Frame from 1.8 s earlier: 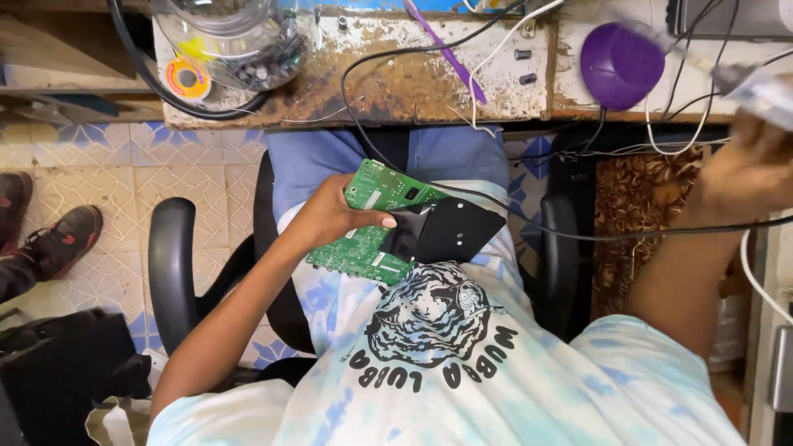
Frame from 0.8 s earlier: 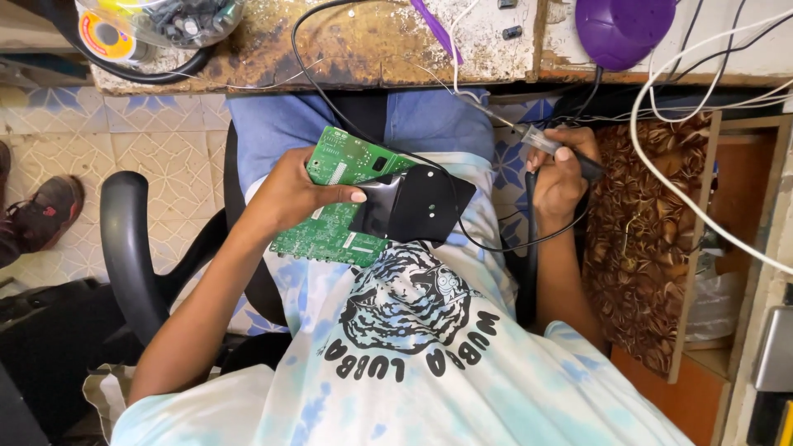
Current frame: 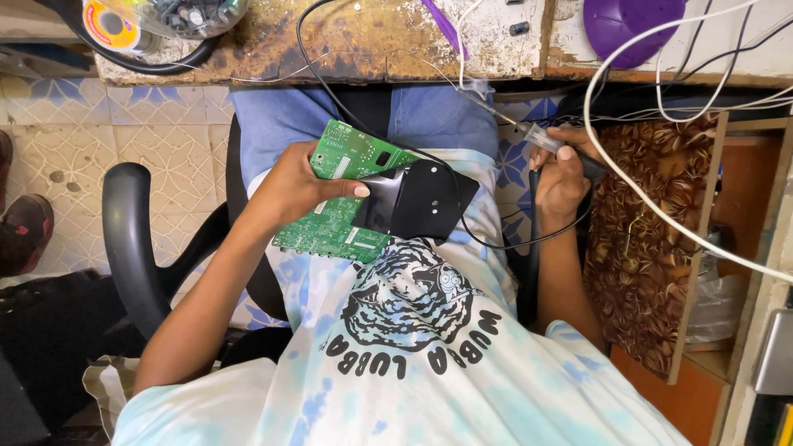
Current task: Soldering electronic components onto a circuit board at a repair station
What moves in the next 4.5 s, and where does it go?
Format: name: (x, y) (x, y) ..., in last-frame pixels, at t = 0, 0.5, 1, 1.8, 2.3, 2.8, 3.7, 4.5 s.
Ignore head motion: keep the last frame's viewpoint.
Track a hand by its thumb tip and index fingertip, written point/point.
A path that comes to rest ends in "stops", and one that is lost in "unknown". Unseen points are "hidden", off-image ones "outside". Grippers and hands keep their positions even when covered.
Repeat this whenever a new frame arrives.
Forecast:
green circuit board with black plastic sheet: (369, 196) (370, 195) (364, 203) (355, 205) stops
soldering iron with black handle: (543, 139) (540, 165) (493, 177) (488, 159) (485, 171) (478, 182) (479, 181) (477, 204)
right hand: (563, 148)/(550, 133) (564, 168)/(543, 154) (527, 182)/(505, 167) (527, 155)/(498, 150) (516, 173)/(499, 165) (506, 195)/(491, 188) (509, 200)/(492, 193) (498, 231)/(485, 218)

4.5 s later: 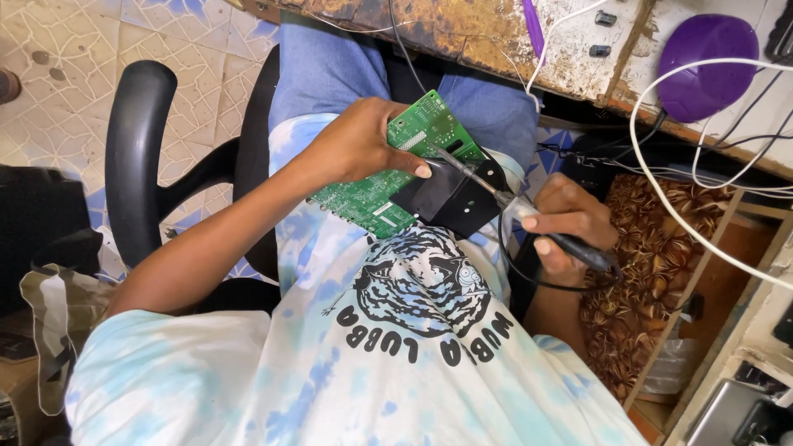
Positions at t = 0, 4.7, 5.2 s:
soldering iron with black handle: (523, 211) (541, 166) (535, 185)
right hand: (537, 242)/(526, 226) (577, 165)/(554, 159) (565, 194)/(550, 183)

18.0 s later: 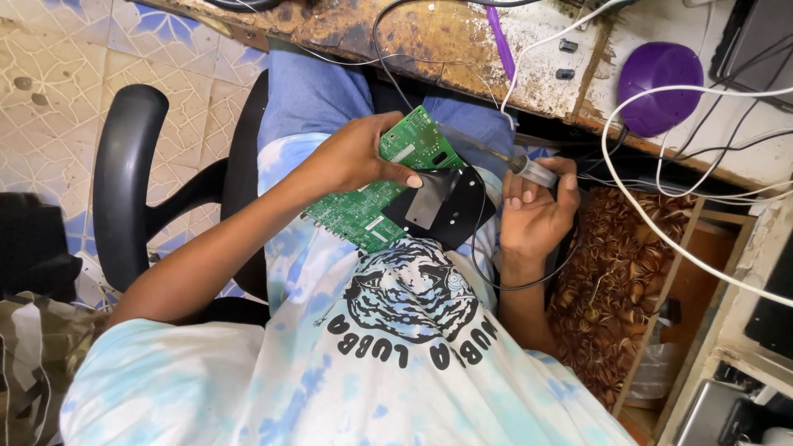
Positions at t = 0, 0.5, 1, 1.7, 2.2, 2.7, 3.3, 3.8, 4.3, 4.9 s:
green circuit board with black plastic sheet: (389, 191) (394, 188) (399, 192) (406, 194) (395, 187) (389, 187) (390, 188) (385, 191) (393, 191) (391, 186)
soldering iron with black handle: (533, 172) (531, 175) (519, 159) (470, 130) (459, 138) (464, 138) (465, 138) (469, 135) (474, 143) (476, 137)
left hand: (420, 180)/(397, 141) (423, 188)/(402, 146) (429, 194)/(406, 150) (439, 203)/(418, 151) (425, 202)/(413, 123) (423, 196)/(419, 108) (425, 193)/(418, 99) (411, 202)/(402, 148) unknown
right hand: (572, 177)/(545, 160) (555, 201)/(544, 171) (528, 189)/(530, 155) (429, 202)/(460, 121) (425, 201)/(450, 124) (428, 197)/(455, 126) (429, 201)/(458, 131) (435, 198)/(461, 130) (440, 207)/(464, 139) (441, 205)/(467, 139)

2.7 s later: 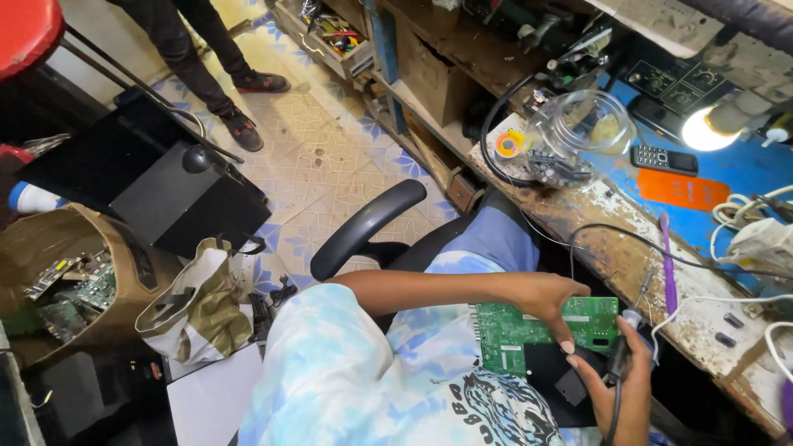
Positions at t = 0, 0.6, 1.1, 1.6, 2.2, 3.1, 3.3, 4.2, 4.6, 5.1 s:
left hand: (572, 349)/(590, 294) (576, 347)/(592, 287) (574, 338)/(573, 306) (680, 129)/outside (461, 91)/(459, 96) (462, 206)/(460, 210) (460, 207)/(461, 207) (503, 216)/(486, 204) (507, 200)/(487, 201) (504, 204)/(507, 204)
right hand: (574, 354)/(621, 318) (575, 357)/(623, 322) (579, 359)/(625, 323) (581, 368)/(626, 330) stops

